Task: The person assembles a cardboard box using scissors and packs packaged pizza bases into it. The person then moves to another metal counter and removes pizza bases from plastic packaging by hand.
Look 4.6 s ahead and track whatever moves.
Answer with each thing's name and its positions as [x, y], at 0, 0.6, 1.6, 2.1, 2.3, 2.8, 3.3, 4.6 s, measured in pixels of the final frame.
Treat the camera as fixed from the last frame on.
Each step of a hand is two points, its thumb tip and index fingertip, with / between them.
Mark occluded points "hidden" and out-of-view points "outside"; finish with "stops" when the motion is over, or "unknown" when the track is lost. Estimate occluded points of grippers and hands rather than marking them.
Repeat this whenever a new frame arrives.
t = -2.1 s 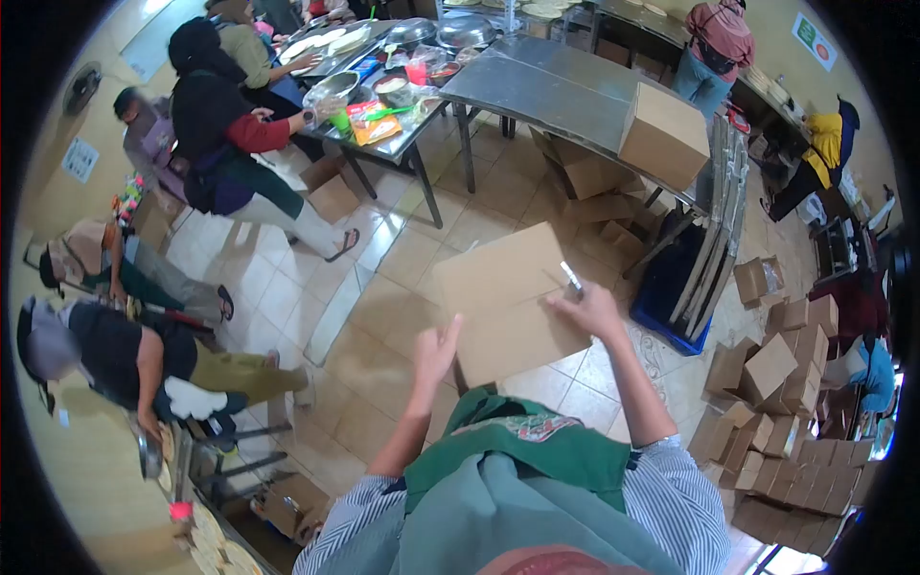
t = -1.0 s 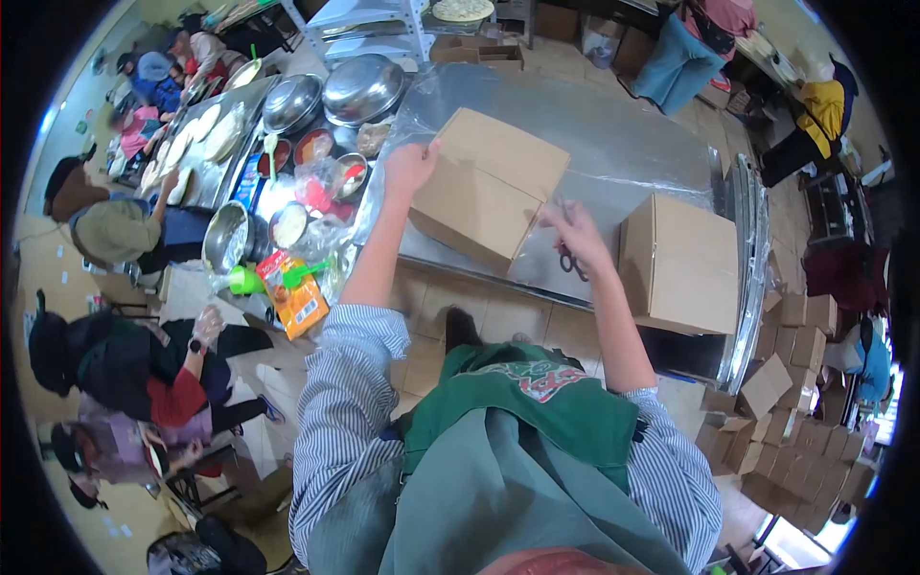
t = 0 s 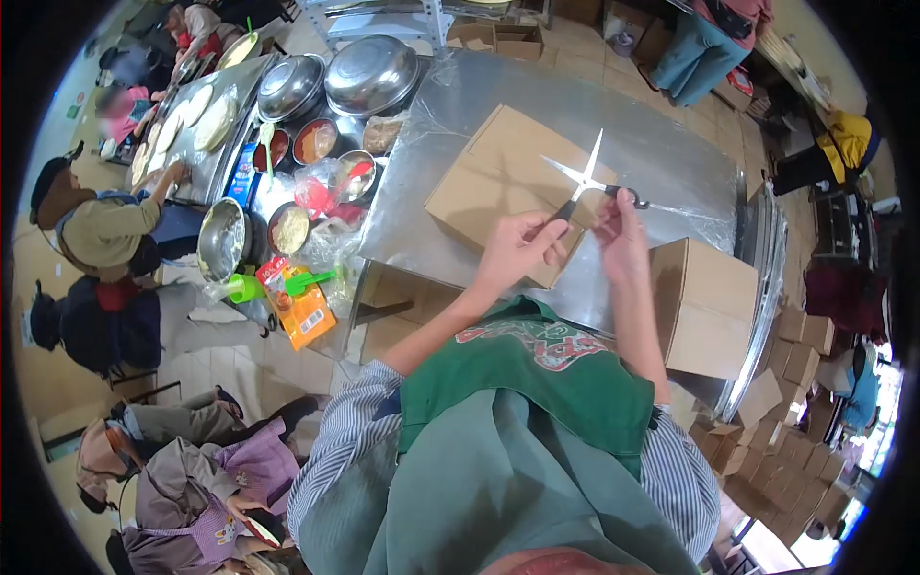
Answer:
brown cardboard box: [515, 191] [513, 194] [494, 165] [503, 168] [504, 167] [485, 163] [493, 162] [491, 155]
black-handled scissors: [586, 183] [610, 159] [489, 133] [506, 158] [552, 196] [529, 134] [510, 146] [558, 146]
left hand: [561, 225]/[566, 232] [516, 218]/[508, 186] [448, 138]/[436, 116] [448, 138]/[436, 116] [447, 141]/[439, 117] [479, 178]/[484, 151] [477, 179]/[484, 153] [539, 188]/[547, 193]
right hand: [621, 193]/[608, 199] [633, 144]/[614, 153] [498, 139]/[503, 138] [520, 171]/[524, 169] [549, 198]/[551, 193] [508, 168]/[536, 126] [509, 159]/[519, 128] [573, 144]/[576, 132]

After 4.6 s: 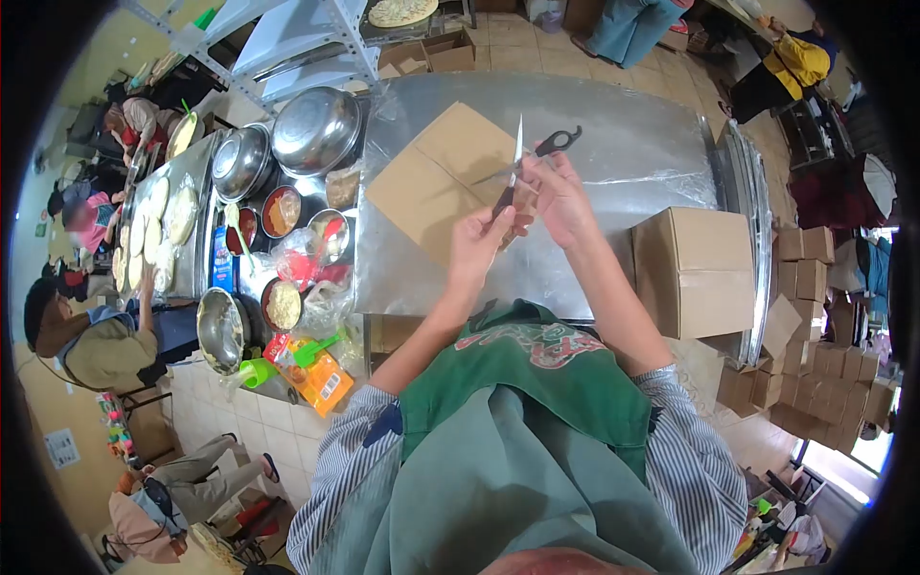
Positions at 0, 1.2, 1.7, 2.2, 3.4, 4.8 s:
brown cardboard box: [453, 183] [453, 183] [470, 200] [488, 185] [499, 183] [465, 198]
black-handled scissors: [519, 164] [540, 218] [534, 254] [562, 275] [578, 213] [467, 167]
left hand: [512, 213]/[521, 214] [556, 205]/[563, 199] [475, 211]/[514, 155] [512, 178]/[540, 153] [523, 168]/[535, 142] [442, 179]/[412, 137]
right hand: [533, 159]/[533, 144] [522, 253]/[549, 209] [536, 255]/[532, 247] [557, 306]/[581, 281] [573, 234]/[594, 222] [492, 203]/[488, 161]

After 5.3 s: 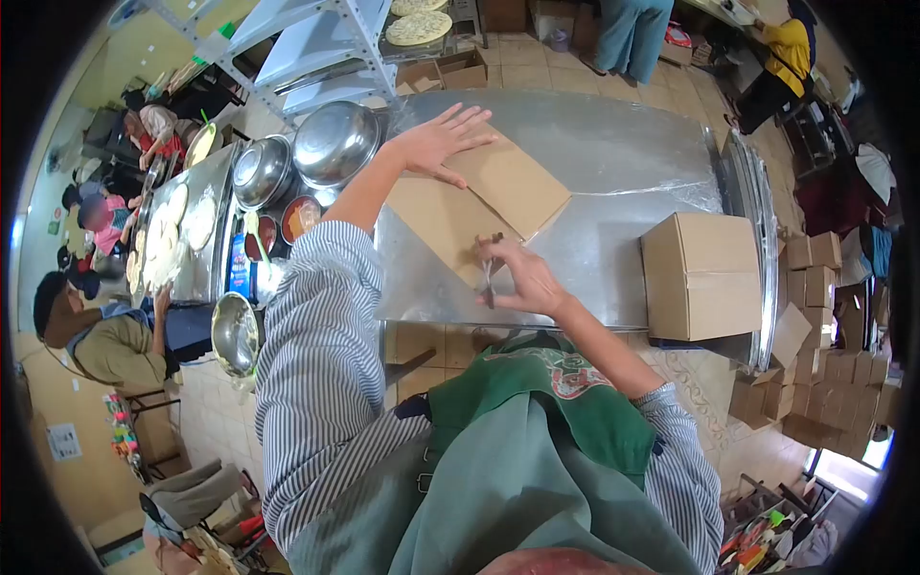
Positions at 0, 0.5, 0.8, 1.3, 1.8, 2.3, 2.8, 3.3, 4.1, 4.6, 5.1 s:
brown cardboard box: [474, 201] [531, 199] [527, 196] [528, 199] [497, 211] [484, 223] [485, 227] [483, 227] [484, 225] [500, 192] [522, 181]
black-handled scissors: [489, 267] [583, 224] [583, 219] [639, 209] [619, 255] [607, 241] [599, 236] [599, 233] [563, 256] [646, 185] [612, 285]
left hand: [463, 191]/[495, 135] [515, 190]/[543, 142] [506, 171]/[544, 136] [465, 136]/[445, 129] [540, 202]/[534, 206] [542, 223]/[524, 240] [540, 222]/[523, 238] [539, 223]/[521, 237] [536, 254]/[507, 245] [544, 188]/[523, 192] [557, 163]/[554, 164]
right hand: [482, 299]/[486, 254] [580, 250]/[585, 211] [584, 248]/[587, 210] [614, 213]/[647, 196] [606, 264]/[612, 242] [635, 253]/[613, 231] [625, 225]/[614, 226] [627, 231]/[603, 224] [547, 250]/[559, 239] [616, 192]/[628, 184] [610, 298]/[589, 290]

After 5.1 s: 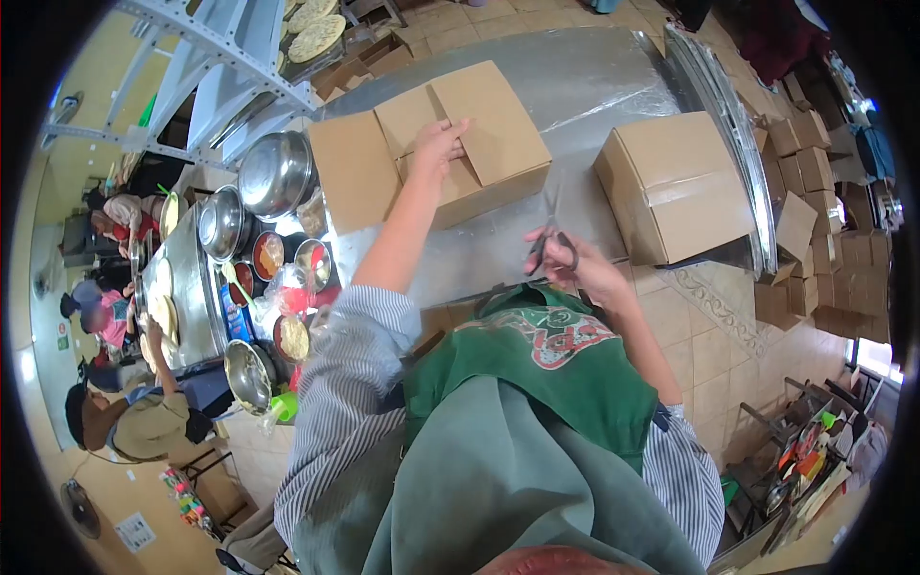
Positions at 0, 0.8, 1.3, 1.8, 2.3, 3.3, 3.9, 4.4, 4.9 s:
brown cardboard box: [453, 148] [461, 154] [462, 149] [457, 152] [437, 159] [455, 152] stops
black-handled scissors: [551, 230] [520, 213] [552, 215] [569, 217] [550, 223] [560, 225] [553, 239] [573, 219] [538, 218]
left hand: [467, 120]/[468, 121] [474, 115]/[476, 114] [472, 108]/[477, 109] [535, 168]/[508, 130] [475, 211]/[472, 180] [577, 172]/[576, 127] [552, 242]/[551, 258] [567, 228]/[556, 234] [388, 224]/[378, 200]
right hand: [548, 245]/[531, 241] [524, 218]/[503, 220] [546, 214]/[533, 218] [577, 222]/[582, 181] [564, 239]/[575, 226] [574, 247]/[583, 236] [551, 267]/[557, 260] [572, 252]/[582, 246] [457, 181]/[457, 142]

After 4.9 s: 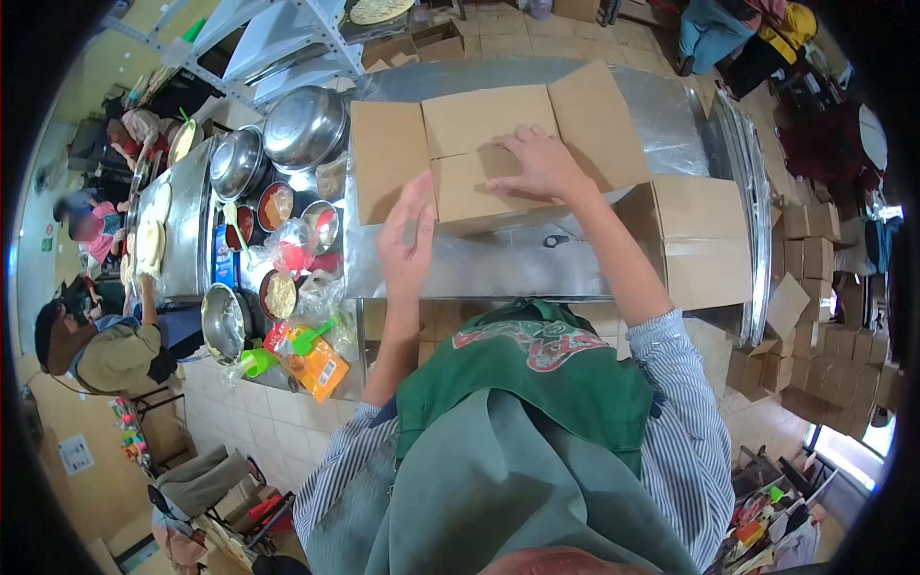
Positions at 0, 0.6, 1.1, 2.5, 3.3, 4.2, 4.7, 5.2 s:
brown cardboard box: [496, 155] [500, 169] [506, 166] [493, 154] [408, 216] [417, 210] [351, 252] [358, 248]
plastic-wrapped pack of pizza bases: hidden [496, 178] [496, 178] [488, 155] [406, 220] [468, 195] [550, 121] [506, 139]
plastic-wrapped pack of pizza bases: hidden hidden hidden hidden hidden [386, 226] [336, 261] [353, 255]
left hand: [430, 205]/[425, 179] [431, 235]/[433, 203] [417, 218]/[332, 224] [388, 196]/[392, 183] [297, 254]/[304, 240] [300, 239]/[304, 225] [234, 313]/[239, 295] [259, 300]/[267, 289]
right hand: [498, 183]/[506, 145] [532, 265]/[522, 253] [541, 171]/[540, 159] [492, 137]/[508, 109] [424, 205]/[412, 172] [518, 199]/[523, 153] [569, 130]/[571, 132] [385, 228]/[389, 193]

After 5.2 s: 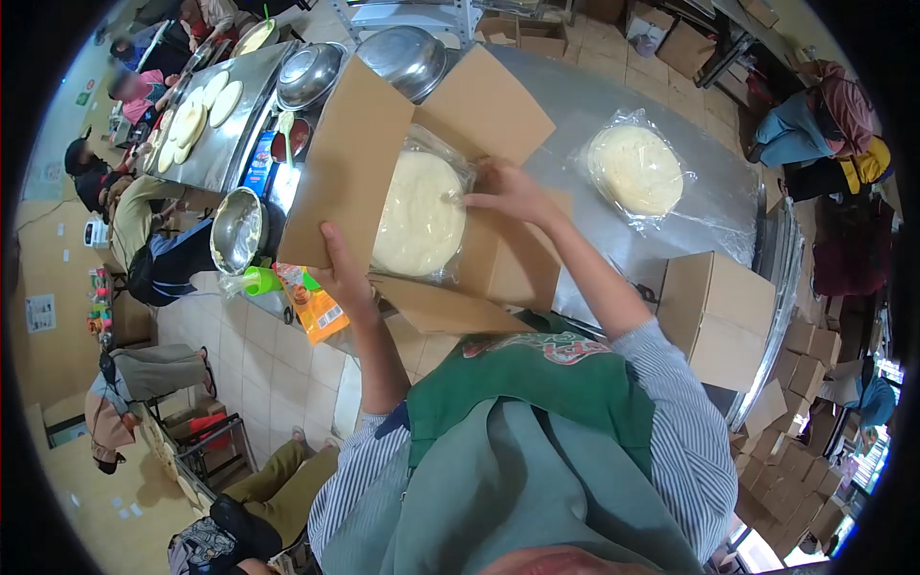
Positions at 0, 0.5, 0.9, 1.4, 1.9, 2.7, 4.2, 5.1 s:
brown cardboard box: [428, 208] [423, 209] [437, 204] [454, 214] [426, 209] [431, 185] [622, 551] [711, 494]
plastic-wrapped pack of pizza bases: [418, 213] [421, 216] [451, 202] [649, 163] [646, 168] [646, 168] [646, 168] hidden
plastic-wrapped pack of pizza bases: hidden hidden [404, 232] [433, 218] [408, 210] [512, 141] [675, 165] [675, 165]
left hand: [320, 225]/[332, 217] [310, 219]/[318, 209] [312, 214]/[311, 198] [339, 219]/[343, 205] [305, 213]/[311, 200] [301, 160]/[302, 154] [658, 509]/[647, 496] [645, 403]/[644, 397]
right hand: [467, 199]/[479, 166] [442, 212]/[464, 171] [500, 204]/[513, 173] [664, 204]/[703, 206] [428, 207]/[430, 174] [544, 177]/[571, 144] outside [707, 500]/[701, 489]

